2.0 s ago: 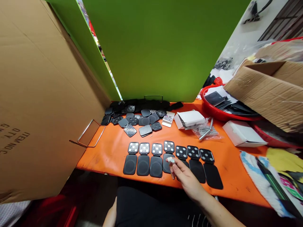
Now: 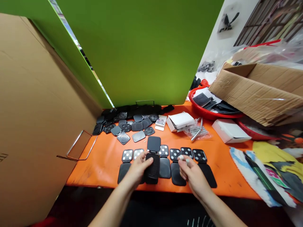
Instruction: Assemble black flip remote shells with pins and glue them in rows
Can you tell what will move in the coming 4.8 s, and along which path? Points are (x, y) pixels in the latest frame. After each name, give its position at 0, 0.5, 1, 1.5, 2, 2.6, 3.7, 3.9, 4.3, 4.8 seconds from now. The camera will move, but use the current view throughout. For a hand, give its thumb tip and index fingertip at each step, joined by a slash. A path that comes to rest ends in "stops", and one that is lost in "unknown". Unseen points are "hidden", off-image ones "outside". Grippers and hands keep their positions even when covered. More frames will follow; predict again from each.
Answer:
small metal scraper blade: (185, 160) (185, 157) (182, 155) (166, 157) (164, 165) (163, 172) (167, 167) (170, 172) (165, 170) (164, 172)
black hinged flip shell: (153, 158) (171, 175) (169, 173) (161, 165) (162, 169) (161, 167) (165, 174) (166, 178) (159, 174) (160, 173)
left hand: (153, 156)/(153, 152) (170, 180)/(171, 173) (168, 177)/(168, 171) (168, 183)/(167, 166) (163, 187)/(164, 161) (167, 186)/(169, 166) (168, 189)/(166, 163) (168, 192)/(167, 166) (161, 175)/(162, 168) (162, 176)/(165, 167)
right hand: (179, 157)/(177, 161) (176, 153)/(178, 162) (173, 153)/(173, 160) (169, 156)/(164, 159) (166, 166)/(165, 168) (162, 173)/(162, 176) (168, 169)/(168, 175) (166, 172)/(169, 180) (166, 167)/(166, 176) (163, 171)/(164, 181)

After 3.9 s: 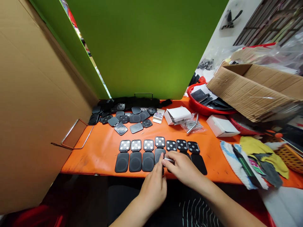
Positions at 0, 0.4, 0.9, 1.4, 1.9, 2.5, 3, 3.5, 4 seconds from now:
small metal scraper blade: (167, 160) (163, 158) (162, 159) (159, 157) (161, 161) (163, 166) (181, 169) (205, 161) (224, 155)
black hinged flip shell: (163, 165) (157, 162) (158, 161) (153, 161) (158, 168) (158, 166) (170, 173) (216, 160) (211, 160)
left hand: (165, 178)/(164, 155) (159, 162)/(160, 157) (160, 163)/(163, 155) (155, 156)/(157, 156) (152, 175)/(161, 163) (159, 166)/(162, 161) (170, 174)/(174, 168) (213, 184)/(210, 162) (211, 188)/(208, 164)
right hand: (163, 160)/(166, 166) (165, 154)/(163, 163) (162, 158)/(161, 167) (160, 154)/(160, 163) (161, 161)/(165, 171) (163, 161)/(165, 173) (179, 163)/(181, 172) (217, 159)/(219, 166) (222, 155)/(218, 153)

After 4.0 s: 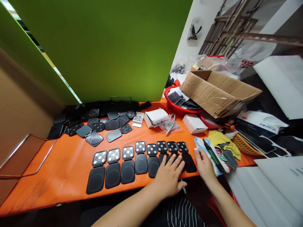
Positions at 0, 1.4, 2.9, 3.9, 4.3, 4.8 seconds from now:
small metal scraper blade: (197, 150) hidden hidden (179, 172) (185, 162) (190, 153)
black hinged flip shell: (174, 151) (177, 156) (169, 166) (161, 167) (179, 157) (173, 156)
silver metal rod: (170, 129) (177, 123) (176, 126) stops
left hand: (188, 185)/(185, 162) (180, 131)/(177, 131) (163, 173)/(168, 156) (165, 153)/(169, 159) (178, 178)/(175, 157) (182, 184)/(177, 161)
right hand: (195, 151)/(193, 149) (180, 142)/(178, 142) (169, 162)/(168, 170) (175, 172)/(176, 179) (182, 154)/(183, 161) (189, 156)/(187, 153)

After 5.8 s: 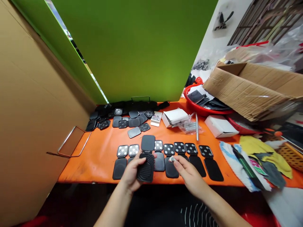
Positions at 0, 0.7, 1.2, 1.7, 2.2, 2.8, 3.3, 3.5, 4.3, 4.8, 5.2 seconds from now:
small metal scraper blade: (173, 160) (172, 156) (174, 153) (178, 152) (174, 159) (169, 168) (168, 172) (167, 173) (167, 171) (168, 170) (173, 172)
black hinged flip shell: (147, 158) (152, 167) (160, 167) (168, 174) (165, 169) (166, 170) (164, 167) (165, 169) (173, 187) (160, 173) (166, 180)
left hand: (145, 156)/(147, 152) (152, 154)/(164, 155) (162, 160)/(161, 155) (173, 173)/(174, 174) (168, 167)/(169, 162) (170, 182)/(168, 162) (170, 179)/(167, 159) (171, 181)/(168, 161) (174, 208)/(174, 176) (164, 175)/(166, 168) (164, 184)/(171, 171)
right hand: (175, 162)/(169, 164) (173, 159)/(167, 157) (176, 156)/(171, 155) (172, 152)/(178, 160) unknown

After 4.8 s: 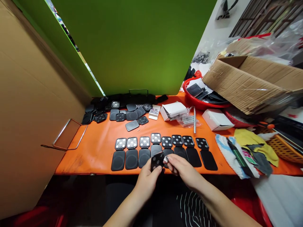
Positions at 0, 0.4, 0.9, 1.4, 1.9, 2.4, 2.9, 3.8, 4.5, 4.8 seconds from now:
small metal scraper blade: (166, 160) (171, 161) (180, 163) (176, 164) (172, 165) hidden hidden (189, 191) hidden hidden
black hinged flip shell: (158, 163) (164, 169) (157, 167) (167, 176) (156, 162) (166, 168) (170, 172) (108, 155) stops
long gray metal rod: hidden hidden hidden (202, 179) (202, 179) (202, 179) (202, 179) (202, 179) (204, 186) (205, 191)
left hand: (162, 165)/(164, 159) (162, 173)/(169, 161) (159, 169)/(159, 177) (160, 183)/(172, 167) (160, 161)/(160, 160) (165, 170)/(171, 163) (168, 182)/(178, 174) (111, 141)/(108, 136) (111, 143)/(110, 137) unknown
right hand: (169, 153)/(167, 164) (167, 161)/(172, 173) (181, 159)/(174, 171) (168, 168)/(170, 179) (172, 158)/(167, 169) (170, 162)/(170, 174) (174, 162)/(177, 174) (192, 186)/(187, 193) (208, 193)/(212, 200) (208, 191)/(209, 196)

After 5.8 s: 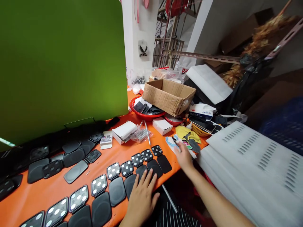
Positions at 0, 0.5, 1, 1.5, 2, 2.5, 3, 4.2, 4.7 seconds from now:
small white glue bottle: (188, 127) (189, 124) (161, 162) (153, 180) (165, 142) (164, 142) (164, 141) (163, 141) (161, 149)
left hand: (155, 193)/(158, 174) (153, 191)/(157, 175) (156, 179)/(154, 162) (150, 182)/(152, 169) (169, 184)/(166, 166) (169, 184)/(166, 166) (169, 185)/(165, 166) (169, 184)/(165, 166) (158, 170)/(158, 163)
right hand: (175, 146)/(175, 141) (191, 122)/(191, 122) (165, 147)/(166, 150) (152, 168)/(149, 188) (163, 137)/(164, 142) (161, 137)/(161, 142) (161, 137)/(161, 142) (158, 139)/(159, 144) (160, 141)/(159, 147)

